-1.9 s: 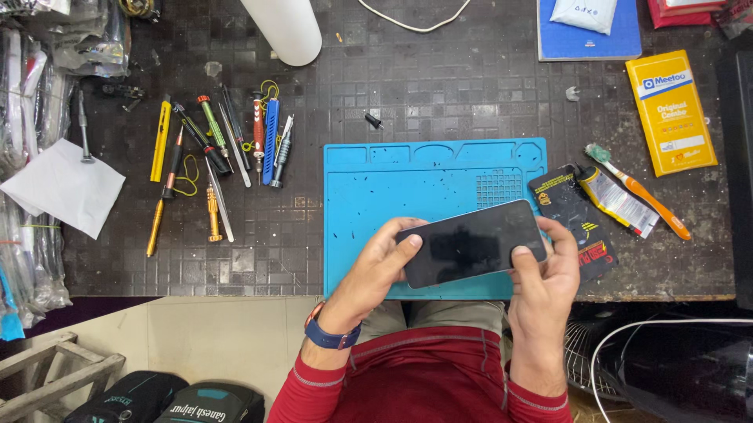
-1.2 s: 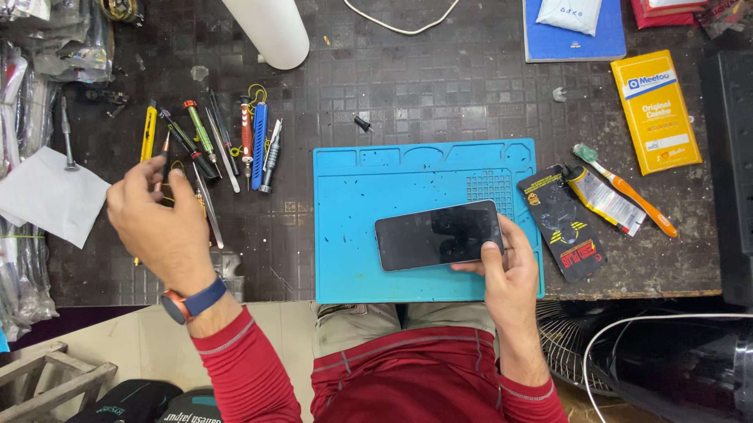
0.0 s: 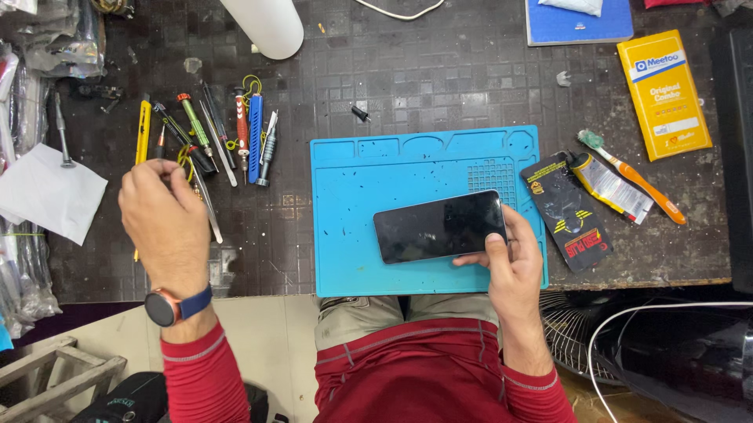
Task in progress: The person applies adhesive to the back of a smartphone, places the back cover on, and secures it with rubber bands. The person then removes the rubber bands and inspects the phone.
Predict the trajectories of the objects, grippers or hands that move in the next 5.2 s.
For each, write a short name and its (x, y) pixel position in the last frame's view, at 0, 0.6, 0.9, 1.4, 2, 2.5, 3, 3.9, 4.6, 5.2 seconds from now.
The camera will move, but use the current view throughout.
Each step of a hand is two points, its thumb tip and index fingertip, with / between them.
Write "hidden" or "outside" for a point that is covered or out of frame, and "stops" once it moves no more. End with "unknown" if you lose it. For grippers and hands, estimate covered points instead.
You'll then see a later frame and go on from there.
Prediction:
purple POCO smartphone: (440, 227) (445, 232) (432, 273) (349, 236) (402, 267) (411, 265) (375, 227) (427, 266) (390, 245) (411, 238)
yellow rubber band: (167, 191) (167, 191) (167, 191) (392, 189) (428, 203) (462, 222) (374, 284) (466, 269) (400, 316) (410, 231)
yellow rubber band: (185, 156) (404, 175) stops
left hand: (178, 176)/(171, 177) (407, 205)/(402, 175) (447, 277)/(461, 240) (340, 246)/(372, 201) (354, 219)/(429, 195) (371, 227)/(439, 231) (322, 209)/(384, 186) (413, 238)/(454, 212) (396, 224)/(377, 176) (380, 212)/(442, 198)
right hand: (492, 233)/(490, 204) (494, 234)/(489, 206) (480, 243)/(470, 219) (393, 211)/(397, 190) (444, 204)/(436, 212) (478, 210)/(465, 223) outside (451, 305)/(477, 310) (403, 332)/(418, 343) (443, 307)/(455, 295)

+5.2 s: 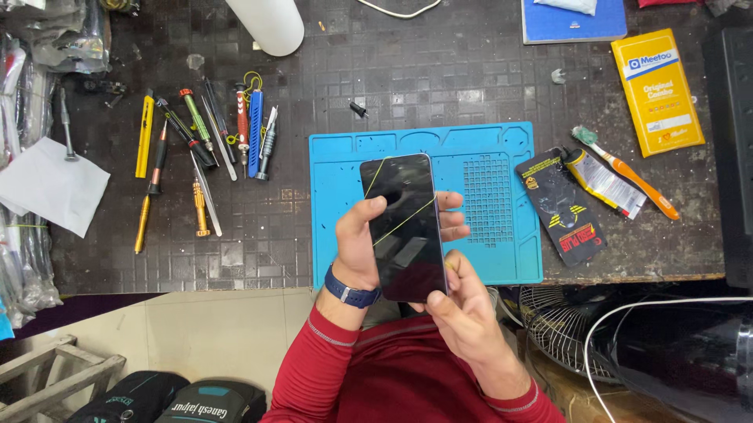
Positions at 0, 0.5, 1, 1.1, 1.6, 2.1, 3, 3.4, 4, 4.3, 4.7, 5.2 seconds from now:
purple POCO smartphone: (405, 228) (393, 233) (371, 214) (371, 214) (330, 210) (369, 217) (398, 237) (396, 238) (382, 221) (388, 225) (395, 232) (381, 222)
yellow rubber band: (405, 221) (451, 251) (397, 233) (396, 233) (321, 198) (367, 206) (398, 232) (395, 233) (380, 209) (389, 217) (389, 228) (379, 213)
yellow rubber band: (399, 165) (399, 165) (399, 165) (399, 165) (399, 165) (392, 164) (388, 191) (377, 171) (350, 173) (369, 177) (375, 182) (384, 196)
left hand: (375, 201)/(436, 188) (397, 203)/(417, 176) (360, 180)/(374, 169) (354, 179)/(365, 171) (298, 180)/(315, 154) (317, 166)/(387, 160) (355, 171)/(428, 187) (362, 173)/(427, 193) (336, 166)/(395, 168) (350, 166)/(412, 177) (362, 171)/(413, 184) (334, 168)/(394, 166)
right hand: (437, 296)/(449, 285) (544, 272)/(532, 291) (400, 319)/(403, 278) (398, 322)/(401, 275) (388, 325)/(384, 309) (416, 188)/(409, 167) (397, 180)/(402, 173) (388, 176)/(394, 167) (431, 204)/(429, 200) (438, 208)/(439, 188) (386, 193)/(382, 174) (433, 228)/(433, 224)

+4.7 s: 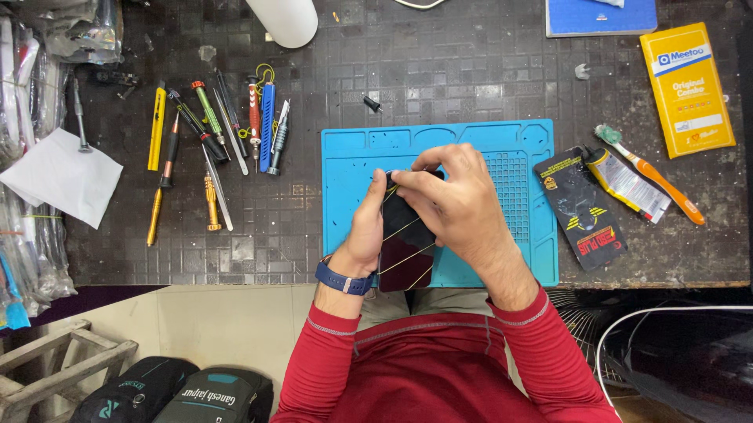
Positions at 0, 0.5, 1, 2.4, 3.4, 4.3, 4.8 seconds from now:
purple POCO smartphone: (408, 233) (395, 222) (387, 216) (348, 221) (424, 235) (389, 221) (390, 226)
yellow rubber band: (402, 228) (393, 212) (382, 203) (347, 219) (420, 226) (398, 219) (383, 214)
yellow rubber band: (392, 186) (401, 199) (460, 227) (444, 252) (442, 252) (454, 260) (433, 266)
left hand: (376, 168)/(429, 183) (348, 165)/(410, 164) (331, 165)/(391, 152) (341, 188)/(369, 160) (406, 198)/(437, 201) (404, 202)/(395, 144) (366, 198)/(443, 157)
right hand: (402, 194)/(399, 175) (449, 230)/(449, 226) (633, 299)/(606, 299) (496, 292)/(525, 296) (454, 270)/(485, 291) (527, 295)/(552, 313) (453, 298)/(479, 313)

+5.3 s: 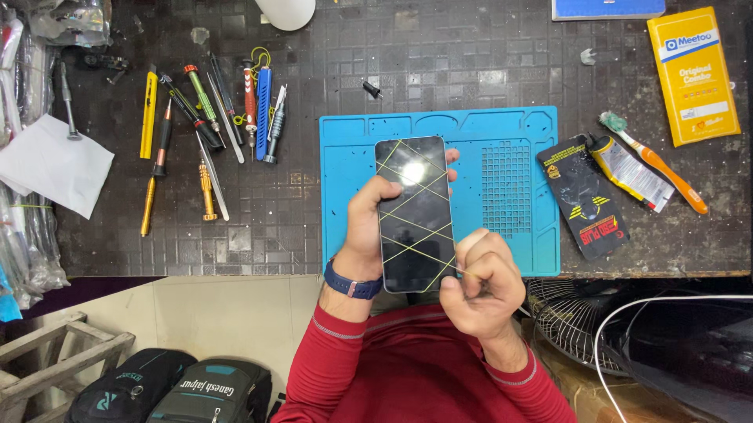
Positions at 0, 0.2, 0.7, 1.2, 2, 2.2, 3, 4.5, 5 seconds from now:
purple POCO smartphone: (415, 215) (418, 213) (407, 229) (394, 232) (403, 221) (411, 220) (410, 209) (440, 209) (423, 219)
yellow rubber band: (413, 197) (422, 236) (406, 206) (390, 260) (411, 249) (417, 246) (414, 236) (462, 199) (449, 208)
yellow rubber band: (433, 251) (438, 253) (424, 277) (410, 286) (434, 276) (427, 272) (413, 222) (480, 187) (438, 211)
left hand: (395, 184)/(441, 152) (424, 179)/(430, 167) (429, 214)/(400, 157) (391, 214)/(434, 158) (416, 200)/(397, 155) (434, 192)/(406, 151) (404, 169)/(428, 148) (480, 212)/(475, 171) (427, 172)/(430, 153)
right hand: (444, 272)/(474, 290) (446, 269)/(468, 284) (421, 303)/(440, 307) (409, 314)/(420, 309) (422, 302)/(448, 303) (421, 297)/(445, 308) (449, 269)/(447, 277) (602, 181)/(628, 159) (627, 174)/(633, 164)

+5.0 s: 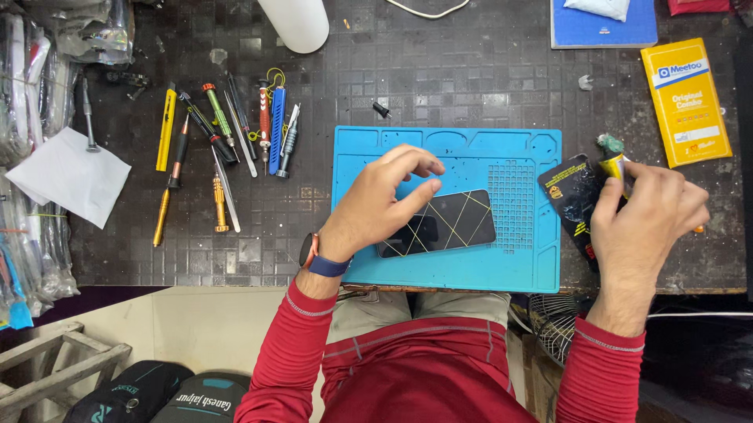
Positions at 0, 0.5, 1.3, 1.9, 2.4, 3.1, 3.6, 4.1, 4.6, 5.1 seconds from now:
yellow glue tube: (622, 179) (513, 198) (403, 213) (414, 222) (421, 225) (420, 223) (421, 222) (425, 223) (419, 220) (417, 218)
small black glue cap: (381, 109) (381, 109) (382, 109) (449, 159) (451, 192) (448, 191) (448, 192) (448, 197) (443, 201) (447, 205)
left hand: (433, 189)/(435, 172) (436, 214)/(431, 181) (413, 232)/(433, 217) (431, 253)/(426, 236) (433, 252)/(432, 239) (433, 250)/(433, 232) (435, 249)/(437, 231) (433, 249)/(436, 227) (434, 236)/(432, 219) (438, 234)/(436, 212)
right hand: (620, 198)/(625, 189) (543, 187)/(519, 189) (377, 124)/(378, 100) (459, 161)/(448, 150) (462, 195)/(461, 178) (457, 192)/(456, 177) (457, 194)/(458, 178) (450, 195)/(449, 179) (447, 202)/(449, 188) (454, 206)/(459, 193)

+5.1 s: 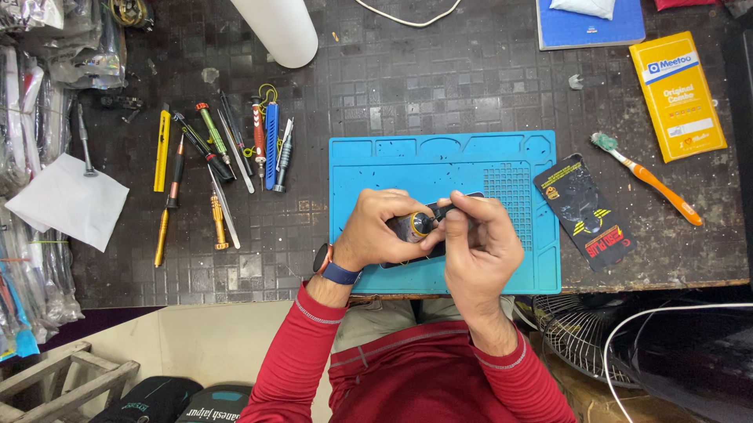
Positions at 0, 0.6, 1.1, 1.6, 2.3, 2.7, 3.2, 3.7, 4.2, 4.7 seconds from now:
yellow glue tube: (413, 227) (407, 225) (339, 192) (147, 184) (131, 213) stops
small black glue cap: (442, 211) (415, 219) (340, 167) (135, 164) stops
left hand: (435, 240)/(432, 218) (429, 235)/(423, 214) (367, 181)/(362, 174) (163, 176)/(135, 165) (414, 254)/(382, 198) (420, 275)/(399, 217) (417, 276)/(410, 221) stops
right hand: (449, 212)/(454, 199) (426, 217)/(431, 208) (478, 225)/(486, 212) (482, 229)/(489, 218) (492, 231)/(503, 217) (491, 234)/(503, 214) (478, 232)/(488, 209) (478, 232)/(485, 207) (480, 224)/(484, 205) (491, 211)/(490, 207)

